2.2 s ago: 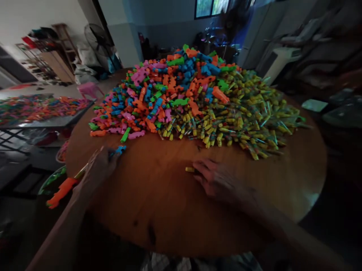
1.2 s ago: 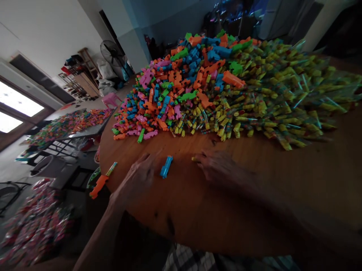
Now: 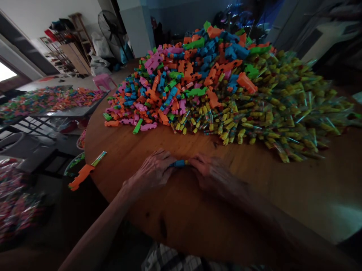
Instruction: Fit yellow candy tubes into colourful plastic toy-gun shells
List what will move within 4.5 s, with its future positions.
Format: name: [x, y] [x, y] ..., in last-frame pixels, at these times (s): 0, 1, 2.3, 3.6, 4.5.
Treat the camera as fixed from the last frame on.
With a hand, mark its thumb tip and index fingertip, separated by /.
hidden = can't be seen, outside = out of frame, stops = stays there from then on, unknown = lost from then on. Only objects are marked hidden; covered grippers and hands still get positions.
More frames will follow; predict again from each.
green toy-gun shell: [137, 126] [137, 126] [137, 126] [169, 161] [172, 160]
left hand: [174, 166]/[177, 167] [174, 167]/[177, 169] [138, 143]/[137, 146] [165, 163]/[169, 163] [168, 161]/[169, 165]
right hand: [195, 169]/[189, 167] [192, 169]/[187, 172] [188, 157]/[185, 155] [185, 161]/[181, 162] [183, 164]/[178, 164]

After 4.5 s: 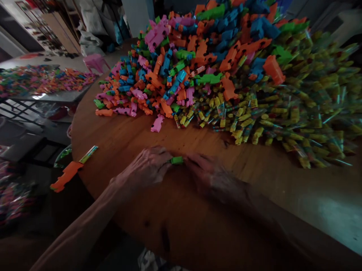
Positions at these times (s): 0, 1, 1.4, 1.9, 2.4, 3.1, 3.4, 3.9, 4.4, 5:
green toy-gun shell: [176, 160] [94, 187] [64, 196] hidden hidden hidden hidden hidden hidden hidden
pink toy-gun shell: [158, 123] [158, 123] [158, 123] [158, 142] [151, 160] [152, 166] [152, 167] [152, 166] [153, 165] [156, 165]
right hand: [188, 165]/[181, 164] [190, 143]/[188, 144] [189, 131]/[184, 126] [187, 161]/[182, 158] [181, 173]/[174, 168] [177, 179]/[168, 172] [177, 181]/[165, 170] [179, 181]/[169, 172] [182, 178]/[173, 167] [178, 177]/[174, 172]

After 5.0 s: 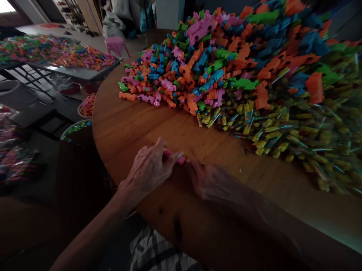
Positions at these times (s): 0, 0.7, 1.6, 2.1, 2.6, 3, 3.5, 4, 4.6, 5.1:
orange toy-gun shell: [128, 96] [128, 96] [133, 116] [136, 127] [164, 140] [189, 151] [189, 150] hidden hidden [82, 162]
yellow candy tube: hidden hidden hidden hidden [207, 149] [195, 152] [192, 151] [186, 153] [177, 155] hidden
left hand: [180, 153]/[168, 154] [179, 155]/[169, 158] [128, 103]/[130, 94] [137, 128]/[138, 125] [188, 154]/[184, 155] [188, 148]/[185, 155] [189, 149]/[185, 157] [191, 150]/[189, 155] [162, 152]/[160, 158] [154, 106]/[150, 105]
right hand: [194, 172]/[188, 167] [190, 172]/[186, 170] [203, 130]/[203, 130] [207, 137]/[205, 137] [213, 155]/[208, 154] [203, 160]/[197, 158] [199, 160]/[194, 158] [201, 164]/[195, 162] [202, 147]/[198, 144] [205, 139]/[200, 136]

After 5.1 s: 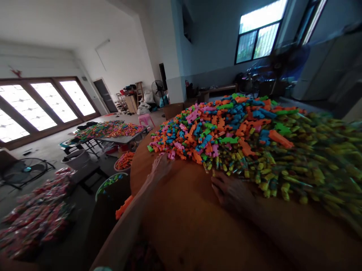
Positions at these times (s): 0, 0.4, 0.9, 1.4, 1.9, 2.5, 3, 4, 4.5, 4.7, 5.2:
pink toy-gun shell: [171, 155] [173, 165] [192, 192] [199, 199] [203, 199] [203, 199] [203, 205] [191, 197] [124, 235] hidden hidden
yellow candy tube: [214, 172] [215, 174] [213, 183] [212, 196] [209, 199] hidden hidden [204, 191] hidden hidden hidden
pink toy-gun shell: [166, 154] [166, 154] [166, 154] [166, 154] [166, 154] [166, 154] [166, 154] [166, 154] [166, 154] [166, 154] [181, 167]
yellow candy tube: hidden hidden hidden hidden hidden hidden hidden hidden [213, 181] [214, 180] [222, 192]
left hand: [172, 161]/[170, 160] [170, 171]/[168, 172] [189, 191]/[189, 190] [200, 203]/[201, 201] [202, 202]/[205, 201] [203, 202]/[205, 200] [198, 204]/[202, 202] [193, 199]/[191, 201] [130, 194]/[125, 187] [156, 164]/[158, 158] [178, 169]/[178, 170]
right hand: [215, 184]/[211, 182] [218, 185]/[213, 182] [220, 189]/[216, 187] [217, 203]/[212, 202] [213, 205]/[208, 204] [218, 211]/[212, 209] [210, 205]/[209, 208] [209, 174]/[208, 176] [219, 188]/[220, 187] [218, 183]/[214, 185] [235, 207]/[223, 195]

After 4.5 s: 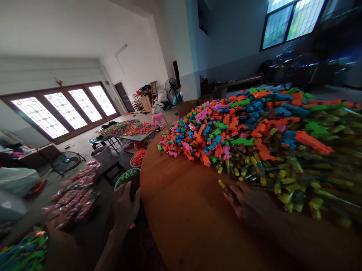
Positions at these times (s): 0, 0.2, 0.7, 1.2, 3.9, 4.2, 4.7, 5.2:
pink toy-gun shell: [172, 154] [172, 154] [189, 167] [217, 196] hidden hidden hidden hidden
yellow candy tube: [222, 184] [224, 183] [232, 197] [231, 198] hidden hidden hidden hidden
left hand: [138, 188]/[135, 182] [163, 162]/[167, 157] [185, 169]/[185, 170] [214, 197]/[215, 195] [167, 139]/[166, 138] [170, 144]/[169, 144] [174, 154]/[174, 151] [200, 173]/[197, 170]
right hand: [229, 192]/[230, 192] [228, 187]/[224, 188] [246, 215]/[233, 200] [249, 213]/[235, 202] unknown

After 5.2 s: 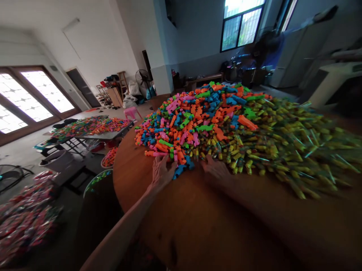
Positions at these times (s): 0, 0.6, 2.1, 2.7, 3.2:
blue toy-gun shell: [189, 163] [192, 166] [208, 186] [211, 188] [211, 189]
left hand: [175, 162]/[172, 159] [189, 173]/[195, 164] [206, 187]/[206, 185] [209, 188]/[210, 187] [202, 187]/[204, 189]
right hand: [207, 169]/[201, 162] [218, 191]/[210, 183] [225, 189]/[221, 191] [229, 195]/[227, 198] [229, 198]/[226, 200]

